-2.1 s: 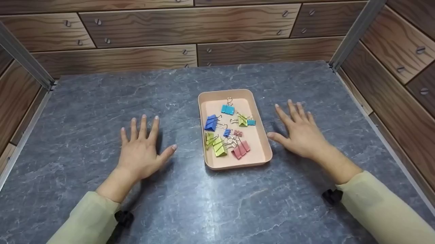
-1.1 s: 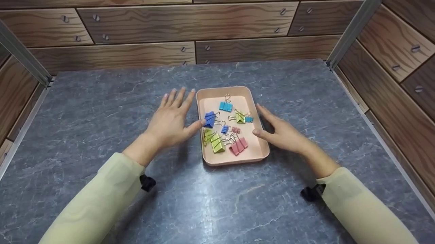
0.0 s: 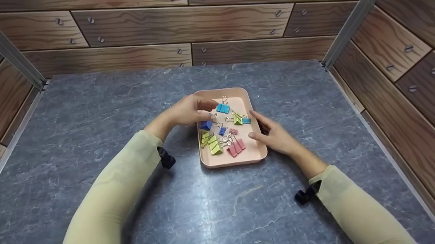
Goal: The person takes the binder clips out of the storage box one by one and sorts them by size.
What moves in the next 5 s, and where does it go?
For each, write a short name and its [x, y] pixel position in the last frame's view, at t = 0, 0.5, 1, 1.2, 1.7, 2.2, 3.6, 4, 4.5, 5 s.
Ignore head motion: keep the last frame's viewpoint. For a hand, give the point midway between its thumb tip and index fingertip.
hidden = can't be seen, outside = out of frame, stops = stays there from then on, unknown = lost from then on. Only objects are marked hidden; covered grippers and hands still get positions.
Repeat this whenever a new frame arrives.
large blue binder clip: [206, 125] [206, 125] [206, 125] [205, 125] [206, 124] [208, 117] [179, 111] stops
left hand: [223, 115] [223, 118] [224, 121] [225, 121] [224, 119] [221, 110] [188, 101] [189, 102] [187, 101] [189, 96]

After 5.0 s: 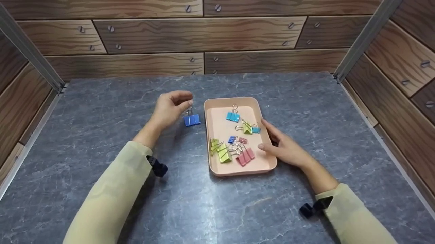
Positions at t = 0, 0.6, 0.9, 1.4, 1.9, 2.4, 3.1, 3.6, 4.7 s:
large pink binder clip: [245, 157] [245, 157] [245, 157] [245, 157] [245, 157] [245, 157] [245, 157] [242, 157] [232, 133]
left hand: [200, 103] [223, 118] [234, 130] [244, 144] [247, 149] [248, 149] [248, 148] [251, 146] [238, 121]

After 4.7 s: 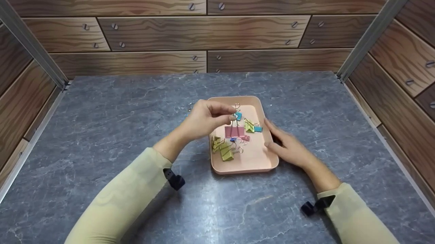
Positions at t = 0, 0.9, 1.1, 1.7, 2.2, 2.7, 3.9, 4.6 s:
large pink binder clip: [235, 131] [187, 107] [177, 106] [171, 112] [175, 116] stops
left hand: [241, 120] [191, 98] [181, 96] [176, 102] [180, 106] [180, 108] [179, 107] [201, 102]

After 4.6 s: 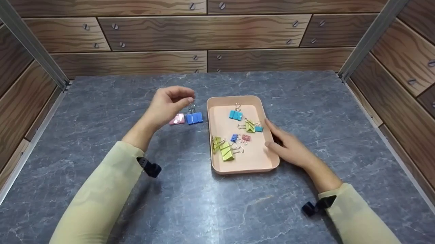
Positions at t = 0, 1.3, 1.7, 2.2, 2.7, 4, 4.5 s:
large yellow-green binder clip: [227, 152] [227, 152] [227, 152] [227, 152] [227, 152] [231, 154] [236, 146]
left hand: [201, 102] [242, 139] [242, 143] [242, 147] [242, 149] [245, 148] [248, 138]

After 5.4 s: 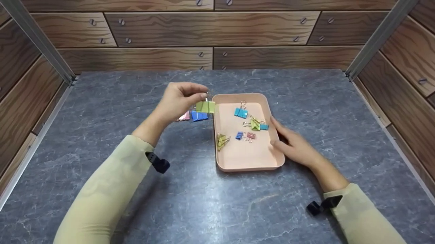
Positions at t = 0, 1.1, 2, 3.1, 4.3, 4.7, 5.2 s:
large yellow-green binder clip: [205, 107] [163, 107] [163, 115] stops
left hand: [214, 98] [170, 99] [170, 107] [172, 110] [200, 102] [228, 117] [239, 133]

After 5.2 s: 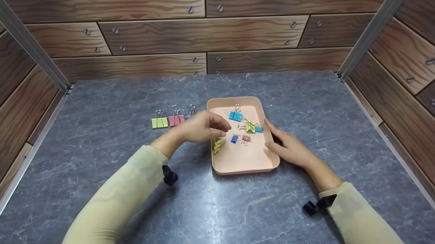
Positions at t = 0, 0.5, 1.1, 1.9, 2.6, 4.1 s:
medium yellow-green binder clip: [217, 145] [217, 145] [217, 145] [217, 149] [222, 149] [199, 121]
left hand: [234, 136] [233, 142] [234, 148] [233, 151] [236, 147] [209, 115]

